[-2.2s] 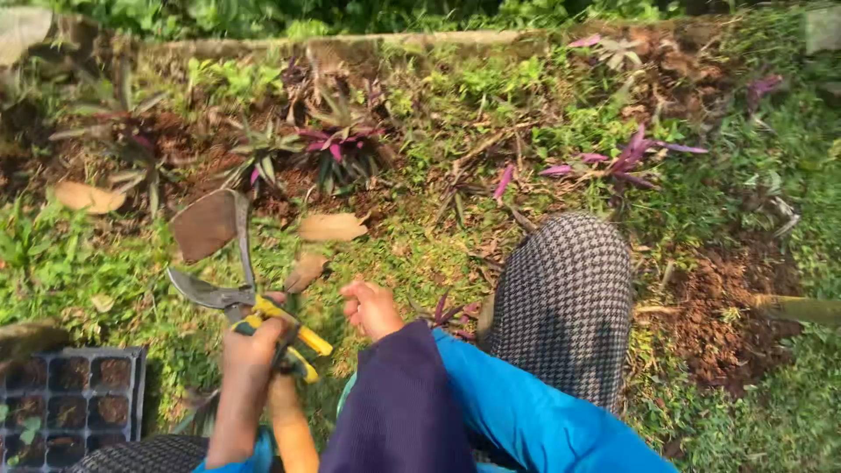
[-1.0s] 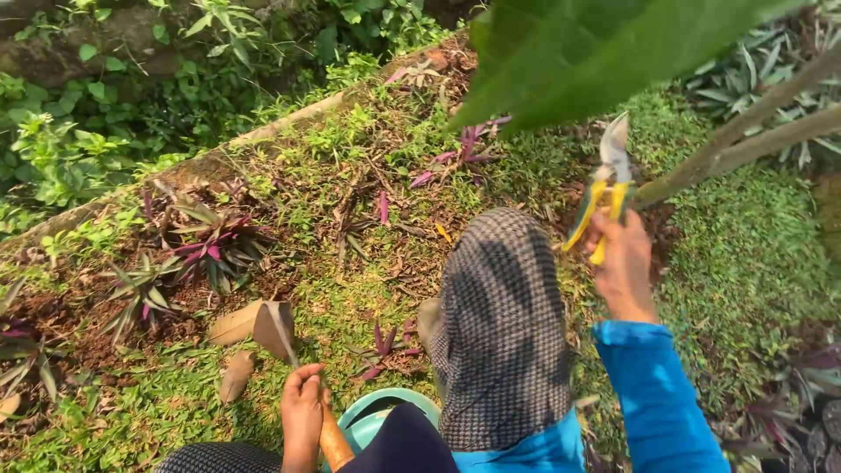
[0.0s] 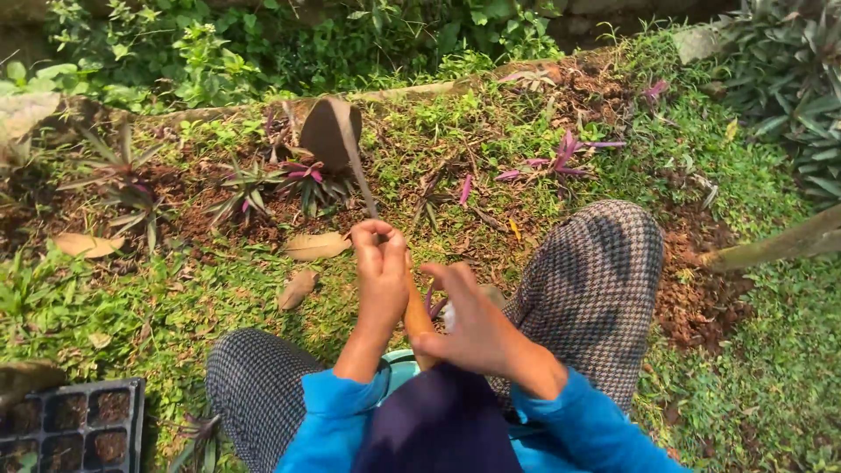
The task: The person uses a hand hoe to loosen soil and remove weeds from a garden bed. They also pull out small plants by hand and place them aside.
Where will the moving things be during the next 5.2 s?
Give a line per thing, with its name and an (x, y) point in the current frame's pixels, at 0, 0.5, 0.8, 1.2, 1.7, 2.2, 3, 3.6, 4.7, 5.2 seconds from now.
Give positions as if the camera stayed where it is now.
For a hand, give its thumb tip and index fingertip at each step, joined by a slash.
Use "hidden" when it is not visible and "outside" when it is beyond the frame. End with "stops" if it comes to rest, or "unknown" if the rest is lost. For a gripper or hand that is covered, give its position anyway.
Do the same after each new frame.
hand hoe with wooden handle: (373, 213) (438, 138) (583, 115) (550, 245) (547, 267) (508, 65) (494, 105) (454, 235) (468, 259) (410, 141)
left hand: (398, 237)/(388, 230) (370, 277)/(369, 243) (317, 316)/(324, 295) (327, 325)/(333, 314) (304, 181)/(310, 171) (371, 252)/(375, 249) (374, 233)/(379, 231) (409, 248)/(411, 249) (379, 268)/(383, 266) (369, 278)/(372, 278)
right hand: (418, 340)/(424, 267) (448, 241)/(467, 209) (554, 206)/(556, 205) (539, 281)/(536, 292) (536, 308)/(543, 312) (499, 84)/(493, 91) (476, 142)/(490, 139) (452, 265)/(456, 269) (472, 279)/(473, 291) (412, 159)/(414, 175)

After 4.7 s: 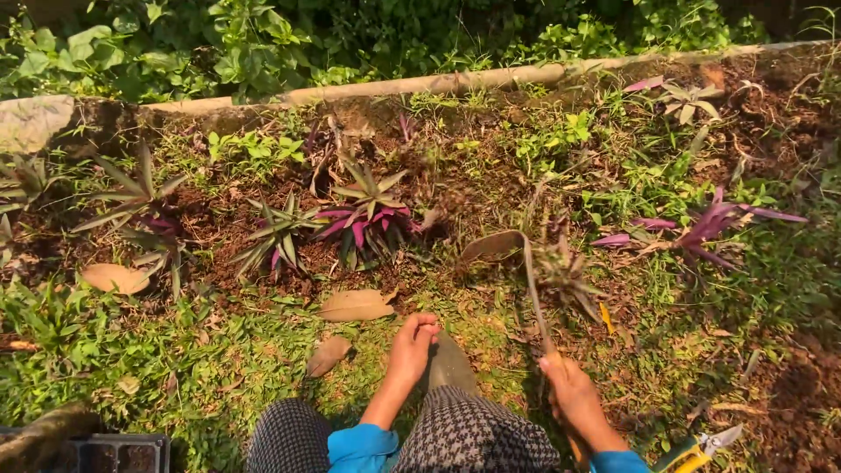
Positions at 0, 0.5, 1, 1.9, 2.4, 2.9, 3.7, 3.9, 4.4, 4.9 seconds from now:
hand hoe with wooden handle: (543, 328) (490, 166) (551, 366) (491, 172) (602, 359) (516, 289) (338, 143) (350, 156) (412, 200) (366, 105)
left hand: (426, 326)/(433, 319) (413, 338)/(418, 333) (407, 345)/(409, 339) (418, 304)/(417, 295) (398, 240)/(391, 213) (404, 277)/(406, 259) (363, 277)/(362, 265) (355, 291)/(355, 280) (346, 289)/(346, 278) (333, 301)/(320, 284)
right hand: (543, 362)/(542, 371) (489, 194)/(488, 214) (555, 400)/(552, 408) (482, 210)/(491, 212) (605, 400)/(605, 390) unknown

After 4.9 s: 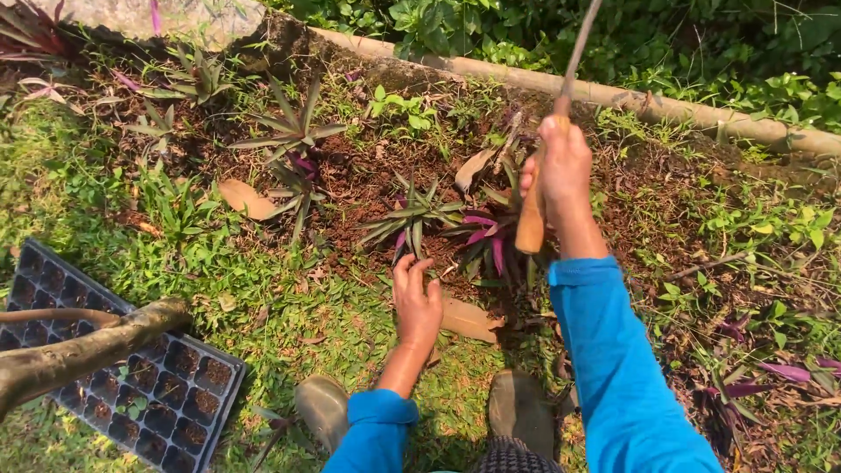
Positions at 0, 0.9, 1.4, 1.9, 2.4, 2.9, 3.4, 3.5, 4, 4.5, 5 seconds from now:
hand hoe with wooden handle: (566, 89) (451, 139) (515, 155) (647, 327) outside (650, 333) (656, 255) (657, 292) (797, 347) (721, 333) outside
left hand: (434, 282)/(428, 260) (430, 295)/(434, 282) (447, 294)/(452, 281) (469, 321)/(475, 301) (647, 246)/(659, 209) (505, 291)/(509, 275) (536, 290)/(541, 273) (537, 295)/(540, 279) (525, 297)/(530, 284) stops
right hand: (544, 125)/(538, 139) (450, 157)/(456, 167) (504, 189)/(507, 193) (620, 350)/(618, 345) outside/(837, 229) (644, 357)/(637, 364) (651, 274)/(639, 285) (648, 318)/(635, 329) (750, 392)/(740, 401) (710, 357)/(696, 364) (813, 328)/(793, 333)

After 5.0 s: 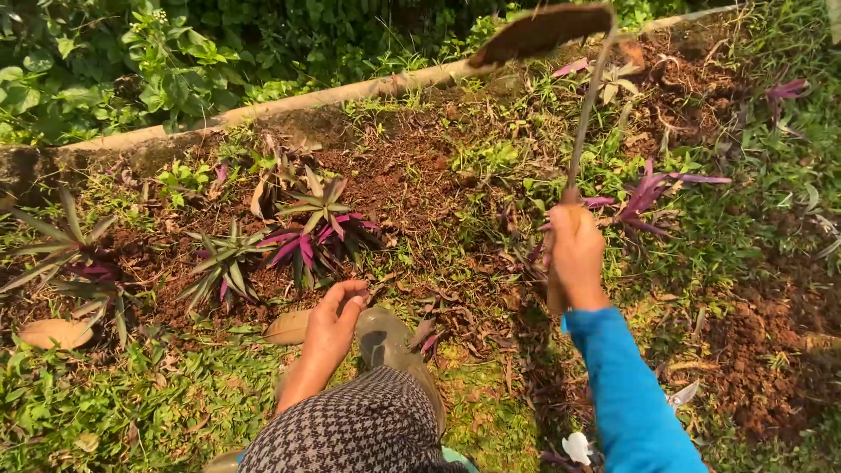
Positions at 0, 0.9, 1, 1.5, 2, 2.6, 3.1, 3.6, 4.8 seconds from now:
hand hoe with wooden handle: (574, 171) (584, 287) (621, 198) (513, 253) (603, 125) (610, 211) (546, 260) (594, 154) (507, 285)
left hand: (358, 297)/(363, 285) (356, 278)/(362, 264) (360, 277)/(366, 262) (357, 278)/(362, 264) (355, 282)/(360, 269) (345, 299)/(349, 286) (340, 299)/(345, 284) (338, 295)/(343, 282) (350, 274)/(356, 261)
right hand: (554, 212)/(551, 221) (571, 340)/(570, 349) (584, 257)/(580, 267) (517, 279)/(515, 293) (553, 160)/(573, 162) (581, 265)/(601, 261) (546, 299)/(557, 287) (555, 203)/(568, 199) (505, 314)/(510, 317)

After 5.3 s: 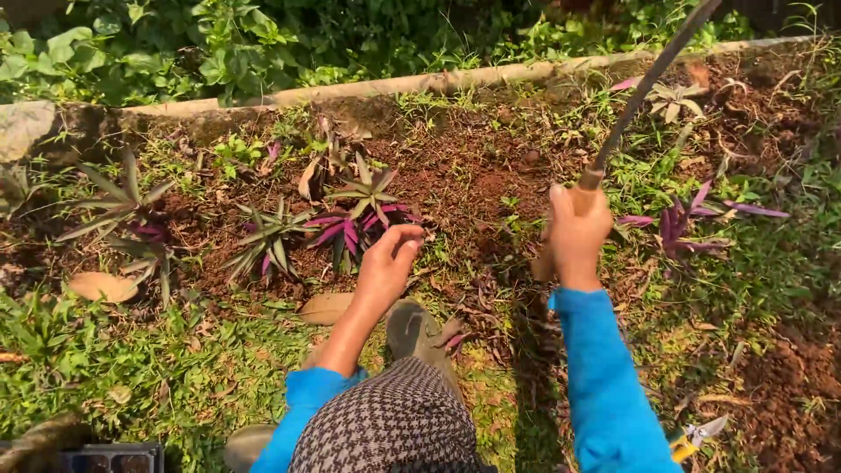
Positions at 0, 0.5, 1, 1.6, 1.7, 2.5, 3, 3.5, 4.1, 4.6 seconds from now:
hand hoe with wooden handle: (605, 151) (535, 294) (498, 144) (554, 173) (590, 144) (618, 150) (539, 304) (610, 344) (750, 108) (682, 185)
left hand: (414, 244)/(418, 233) (463, 242)/(467, 237) (453, 211)/(478, 223) (485, 241)/(493, 234) (506, 209)/(511, 201) (532, 235)/(537, 232) (492, 322)/(497, 326) (438, 205)/(452, 191) (625, 186)/(645, 199) (589, 258)/(608, 267)
right hand: (553, 193)/(561, 199) (518, 328)/(524, 317) (469, 181)/(478, 185) (499, 214)/(507, 211) (529, 178)/(539, 176) (547, 187)/(563, 184) (535, 346)/(540, 336) (582, 382)/(593, 381) (678, 135)/(688, 140) (623, 222)/(635, 229)

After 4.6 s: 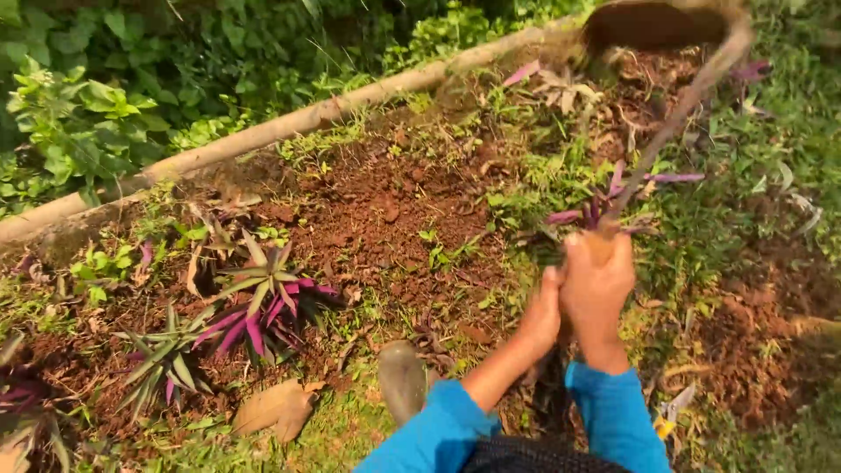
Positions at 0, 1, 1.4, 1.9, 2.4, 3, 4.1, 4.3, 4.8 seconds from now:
hand hoe with wooden handle: (628, 191) (636, 206) (481, 253) (677, 188) (546, 231) (713, 235) (706, 207) (537, 246) (579, 370)
left hand: (552, 280)/(573, 280) (540, 283)/(566, 284) (485, 327)/(505, 339) (606, 312)/(609, 279) (515, 309)/(517, 299) (528, 306)/(536, 296) (472, 288)/(478, 277) (455, 284)/(461, 273) (420, 227)/(431, 206)
right hand: (578, 245)/(592, 249) (563, 254)/(581, 250) (470, 285)/(475, 282) (606, 230)/(627, 230) (540, 273)/(549, 259) (627, 257)/(640, 261) (622, 246)/(637, 243) (534, 275)/(541, 259) (580, 417)/(591, 407)

